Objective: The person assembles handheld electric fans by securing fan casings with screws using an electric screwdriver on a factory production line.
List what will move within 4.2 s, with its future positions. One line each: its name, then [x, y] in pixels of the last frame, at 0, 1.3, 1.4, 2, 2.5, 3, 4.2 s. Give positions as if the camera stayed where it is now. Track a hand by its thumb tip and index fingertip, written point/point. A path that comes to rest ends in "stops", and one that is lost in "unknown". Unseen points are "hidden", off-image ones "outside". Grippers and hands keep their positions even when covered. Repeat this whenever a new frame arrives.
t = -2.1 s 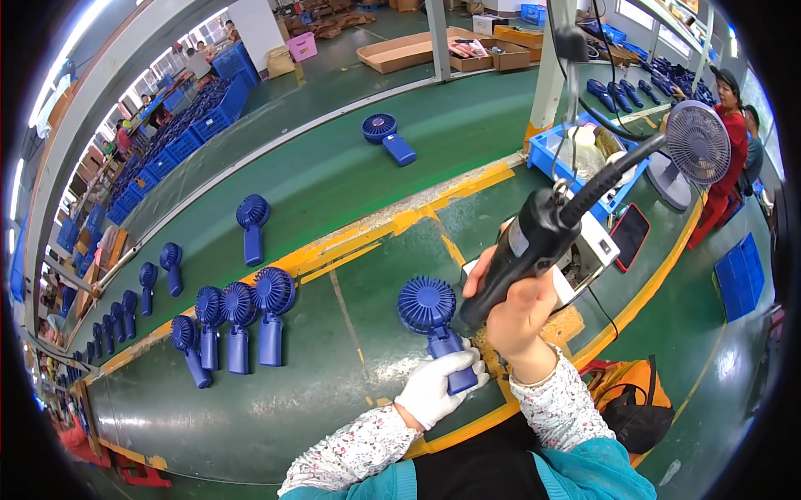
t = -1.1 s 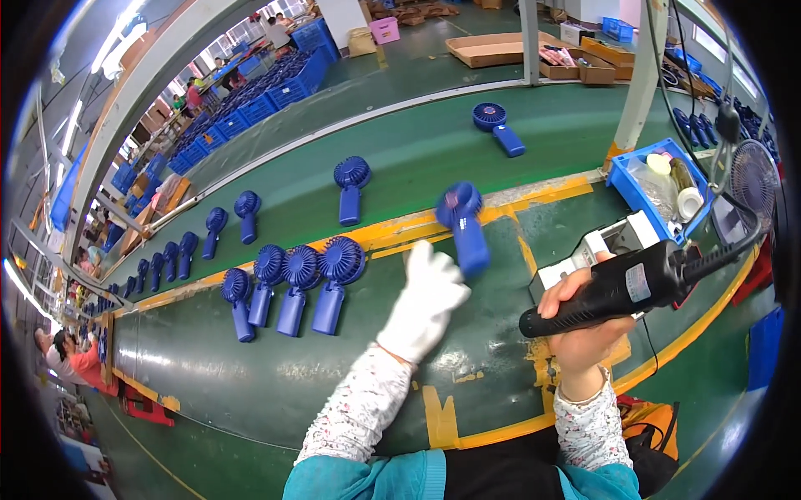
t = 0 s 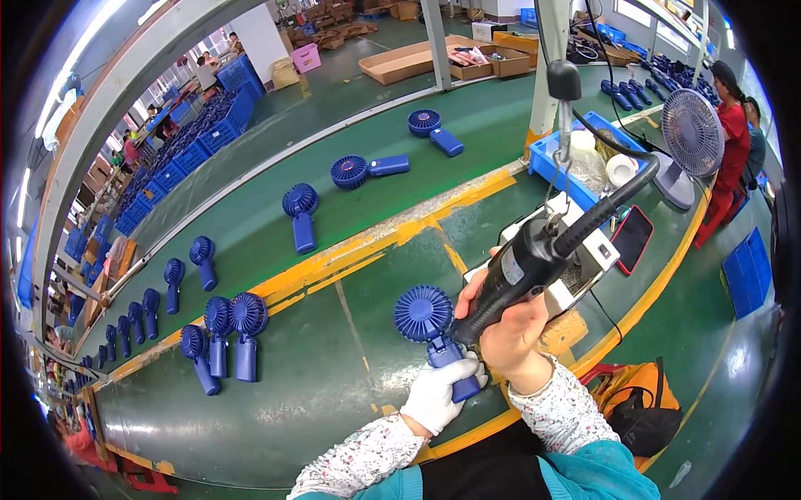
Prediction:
black electric screwdriver: [513, 275] [492, 285] [492, 285] [540, 291] [488, 281] [530, 251] [537, 244]
blue handheld fan: [433, 335] [435, 340] [436, 339] [424, 307] [421, 172] stops
blue handheld fan: [302, 215] [302, 215] [302, 215] [302, 215] [351, 192] [426, 328] [430, 338]
left hand: [473, 362]/[469, 354] [474, 366]/[474, 356] [483, 379]/[482, 363] [451, 354]/[452, 339] [352, 214]/[341, 195] [442, 358]/[445, 341] [453, 354]/[462, 348]
right hand: [527, 318]/[490, 247] [509, 328]/[472, 255] [502, 334]/[468, 261] [564, 328]/[495, 250] [500, 320]/[460, 278] [528, 288]/[507, 241] [526, 272]/[521, 227]

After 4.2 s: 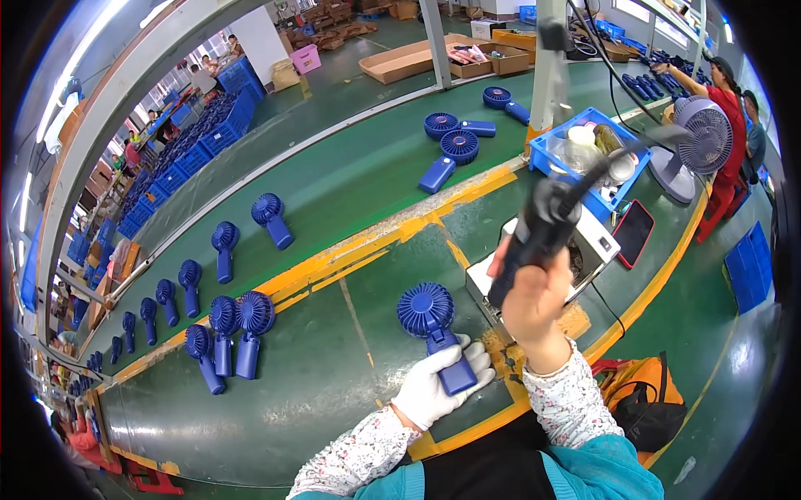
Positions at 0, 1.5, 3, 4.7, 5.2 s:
black electric screwdriver: [538, 237] [472, 286] [460, 294] [517, 273] [465, 285]
blue handheld fan: [434, 332] [430, 153] stops
blue handheld fan: [270, 217] [270, 217] [426, 342] [399, 301] [370, 167]
blue handheld fan: [224, 249] [224, 249] [224, 249] [224, 249] [320, 196]
left hand: [458, 350]/[466, 343] [323, 212]/[310, 201] [472, 374]/[465, 360] [437, 340]/[437, 326] [324, 224]/[305, 208]
right hand: [527, 265]/[522, 221] [485, 322]/[449, 287] [464, 330]/[444, 280] [538, 304]/[487, 244] [479, 314]/[446, 286]

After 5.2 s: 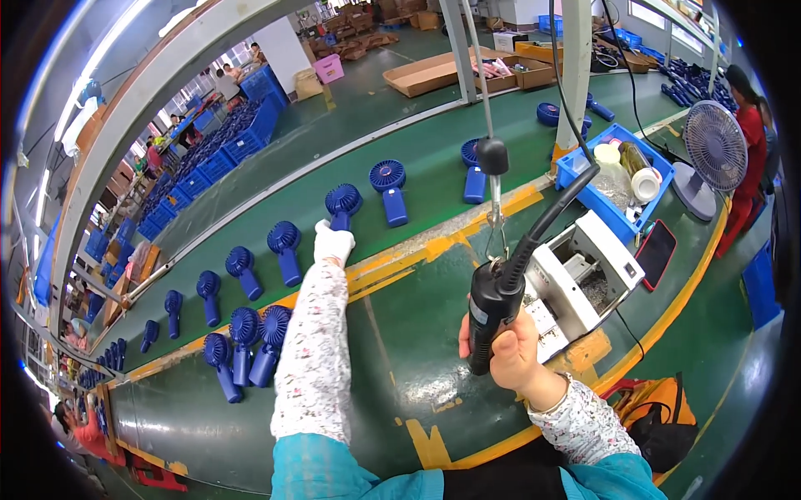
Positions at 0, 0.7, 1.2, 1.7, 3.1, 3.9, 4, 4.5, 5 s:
black electric screwdriver: [492, 310] [540, 271] [516, 307] [502, 314] [544, 301] [557, 264] [559, 267] [519, 300] [488, 318]
blue handheld fan: [342, 210] [454, 353] [458, 360] [464, 362] [425, 280] [457, 163] stops
blue handheld fan: [285, 250] [285, 250] [285, 250] [285, 250] [285, 250] [417, 298] [434, 337] [460, 361] [464, 369]
left hand: [345, 237]/[325, 220] [474, 395]/[475, 368] [493, 392]/[492, 378] [490, 383]/[489, 372] [440, 299]/[431, 288] [418, 332]/[424, 310] [448, 365]/[452, 344] [487, 378]/[485, 368] [487, 384]/[488, 377]
right hand: [506, 341]/[472, 309] [544, 305]/[518, 266] [515, 345]/[492, 301] [512, 356]/[482, 313] [552, 342]/[508, 277] [537, 310]/[545, 253] [550, 305]/[535, 261] [517, 345]/[495, 294] [507, 359]/[467, 312]

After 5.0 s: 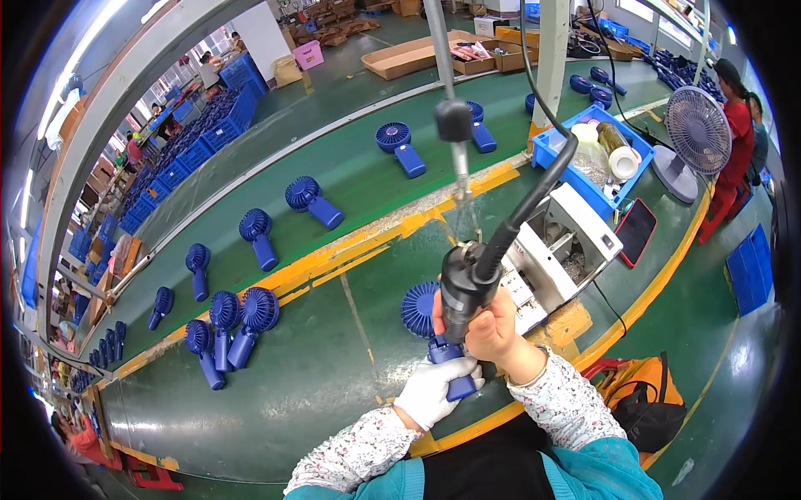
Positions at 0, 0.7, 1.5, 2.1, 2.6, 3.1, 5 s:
black electric screwdriver: [464, 287] [488, 278] [524, 271] [476, 277] [515, 250] [476, 275] [521, 270]
blue handheld fan: [438, 334] [441, 330] [426, 227] [524, 93] stops
blue handheld fan: [312, 200] [312, 200] [312, 200] [357, 191] [436, 317] [437, 324] [429, 232]
left hand: [468, 359]/[469, 353] [482, 375]/[484, 361] [433, 270]/[419, 252] [357, 211]/[351, 204] [460, 355]/[457, 342] [476, 369]/[477, 358] [435, 251]/[435, 239]
right hand: [484, 327]/[444, 283] [492, 327]/[464, 275] [538, 311]/[485, 247] [475, 323]/[469, 260] [514, 284]/[489, 248] [469, 314]/[460, 262] [540, 312]/[483, 246]

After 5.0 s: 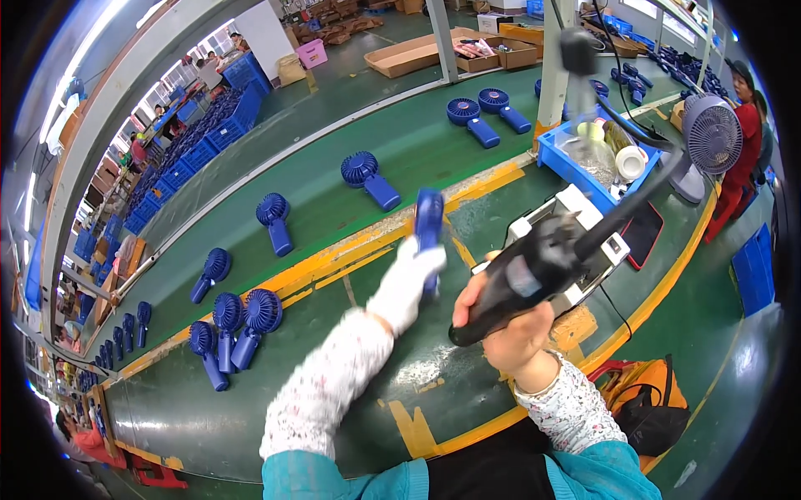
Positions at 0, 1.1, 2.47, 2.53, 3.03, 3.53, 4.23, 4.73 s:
black electric screwdriver: [523, 278] [514, 258] [524, 261] [512, 272] [468, 293] [518, 279] [528, 273] [513, 266]
blue handheld fan: [428, 237] [471, 131] stops
blue handheld fan: [368, 177] [427, 334] [441, 341] [440, 341] [434, 347] [412, 253] [456, 137] [456, 137]
blue handheld fan: [274, 221] [274, 221] [274, 221] [274, 221] [274, 221] [274, 221] [381, 203] [434, 336]
left hand: [436, 253]/[437, 241] [455, 367]/[456, 347] [476, 363]/[474, 351] [479, 366]/[476, 354] [485, 389]/[488, 376] [439, 274]/[429, 256] [383, 237]/[383, 222] [471, 364]/[470, 353]
right hand: [541, 324]/[485, 252] [516, 292]/[488, 253] [521, 299]/[503, 252] [518, 313]/[488, 267] [472, 331]/[447, 292] [536, 321]/[483, 278] [464, 306]/[500, 251] [467, 298]/[488, 249]

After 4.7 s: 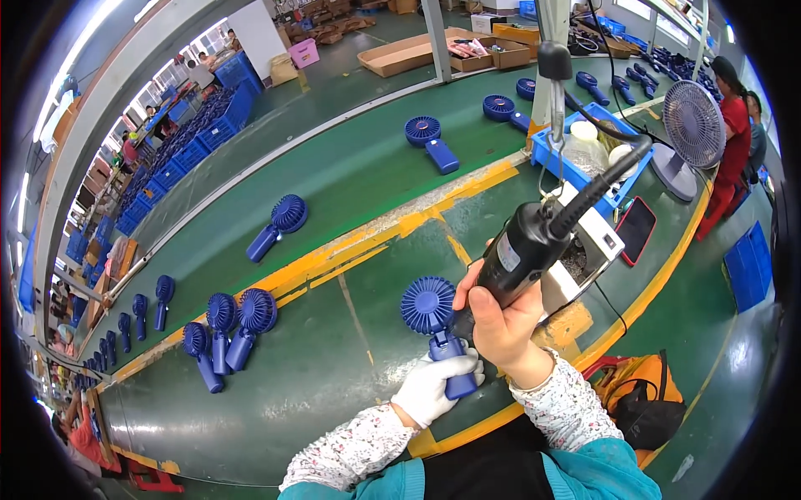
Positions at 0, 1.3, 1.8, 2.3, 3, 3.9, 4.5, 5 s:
black electric screwdriver: [513, 260] [505, 262] [449, 296] [504, 286] [500, 274] [457, 284] [549, 239] [514, 263]
blue handheld fan: [438, 330] [443, 339] [472, 398] [445, 341] [447, 335] [428, 166] stops
blue handheld fan: [279, 225] [279, 225] [279, 225] [279, 225] [279, 225] [279, 225] [396, 285] [437, 332]
left hand: [470, 361]/[469, 350] [474, 361]/[477, 353] [489, 394]/[495, 372] [489, 385]/[492, 375] [484, 387]/[488, 368] [356, 196]/[351, 173] [416, 321]/[420, 299] [475, 360]/[474, 352]
right hand: [469, 292]/[488, 245] [458, 294]/[480, 258] [414, 332]/[432, 294] [455, 311]/[467, 299] [448, 313]/[462, 275] [427, 336]/[437, 271] [485, 266]/[524, 224] [468, 293]/[492, 244]

